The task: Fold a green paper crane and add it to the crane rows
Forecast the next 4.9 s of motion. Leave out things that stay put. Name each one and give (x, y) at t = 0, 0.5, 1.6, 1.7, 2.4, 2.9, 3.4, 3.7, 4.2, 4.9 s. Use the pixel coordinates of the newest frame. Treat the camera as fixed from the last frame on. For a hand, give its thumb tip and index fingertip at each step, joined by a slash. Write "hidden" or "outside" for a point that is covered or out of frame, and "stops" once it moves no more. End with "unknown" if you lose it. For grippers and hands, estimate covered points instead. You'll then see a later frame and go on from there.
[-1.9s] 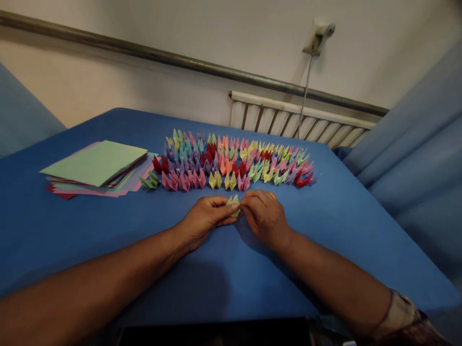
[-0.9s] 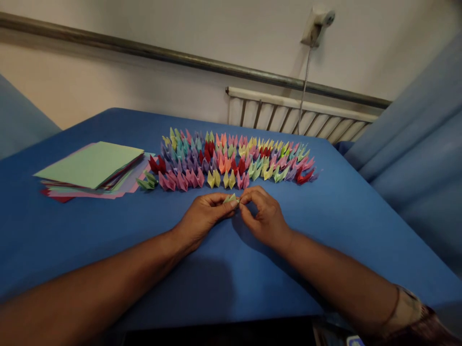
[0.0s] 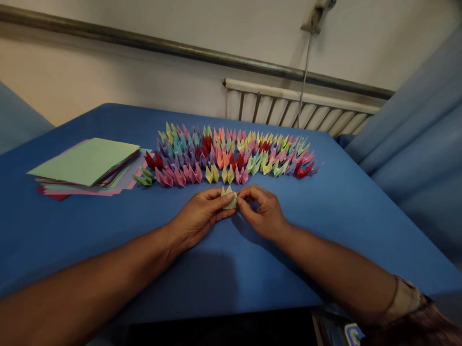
light green paper crane: (230, 198) (228, 196) (231, 194) (231, 195) (234, 201) (233, 199) (233, 196) (233, 196) (233, 195) (239, 195)
left hand: (238, 196)/(234, 199) (238, 196)/(234, 199) (239, 196)/(235, 196) (238, 196)/(234, 197) (242, 200)/(236, 205) (242, 200)/(236, 202) (240, 199)/(235, 201) (233, 191)/(236, 195) (237, 198)/(230, 199) (237, 196)/(234, 189)
right hand: (241, 200)/(239, 204) (239, 203)/(237, 206) (240, 198)/(240, 203) (239, 197)/(240, 202) (239, 193)/(243, 200) (238, 193)/(242, 200) (235, 198)/(239, 199) (239, 194)/(241, 199) (242, 193)/(246, 190) (245, 194)/(243, 197)

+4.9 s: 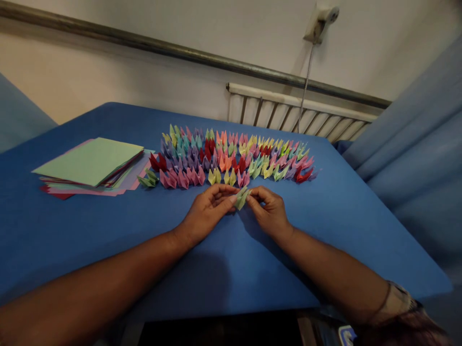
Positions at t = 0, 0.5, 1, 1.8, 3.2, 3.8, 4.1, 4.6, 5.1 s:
light green paper crane: (241, 198) (238, 202) (238, 205) (234, 208) stops
left hand: (239, 199)/(237, 192) (239, 206)/(241, 194) (240, 208)/(237, 200) (231, 207)/(231, 207) (227, 210)/(226, 212) (229, 211)/(230, 211) (229, 211)/(230, 211) (233, 211)/(229, 212) (222, 214)/(223, 214)
right hand: (247, 198)/(244, 201) (245, 203)/(239, 205) (243, 205)/(239, 207) (245, 207)/(242, 208) (247, 212)/(248, 214) (239, 213)/(238, 205) (238, 215)/(236, 208) (239, 210)/(239, 214) (242, 212)/(244, 216)

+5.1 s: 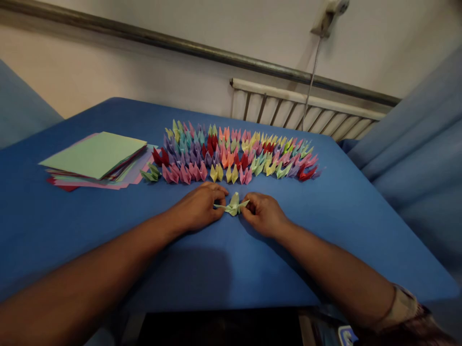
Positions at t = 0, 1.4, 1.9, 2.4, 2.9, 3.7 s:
light green paper crane: (233, 207) (232, 217) (231, 217) (233, 210) (253, 183) (258, 178)
left hand: (223, 210)/(224, 210) (235, 206)/(232, 208) (237, 204)/(231, 210) (237, 195)/(240, 196) (235, 194)/(236, 192) (233, 196)/(236, 194)
right hand: (244, 208)/(245, 212) (238, 212)/(238, 215) (239, 213)/(239, 216) (244, 209)/(243, 214) (262, 186)/(262, 189) (266, 180)/(264, 183)

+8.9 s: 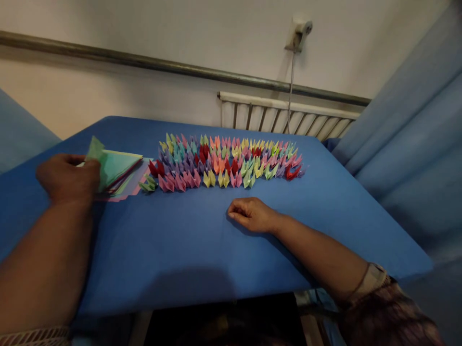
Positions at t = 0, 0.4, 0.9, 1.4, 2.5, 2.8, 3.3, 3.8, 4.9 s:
light green paper sheet: (94, 154) (154, 151) (227, 206) (230, 216) (241, 227) (241, 225) (237, 213) (233, 214) (229, 210)
left hand: (89, 164)/(75, 160) (147, 165)/(133, 165) (219, 204)/(219, 202) (220, 208)/(215, 211) (227, 248)/(242, 244) (224, 248)/(240, 235) (223, 230)/(226, 230) (221, 225)/(226, 208) (226, 206)/(222, 214)
right hand: (231, 217)/(230, 218) (225, 217)/(226, 216) (238, 207)/(231, 200) (243, 217)/(246, 218) (258, 214)/(251, 212) (258, 216)/(256, 213) (251, 234)/(244, 216) (249, 217)/(250, 201) (235, 207)/(244, 213)

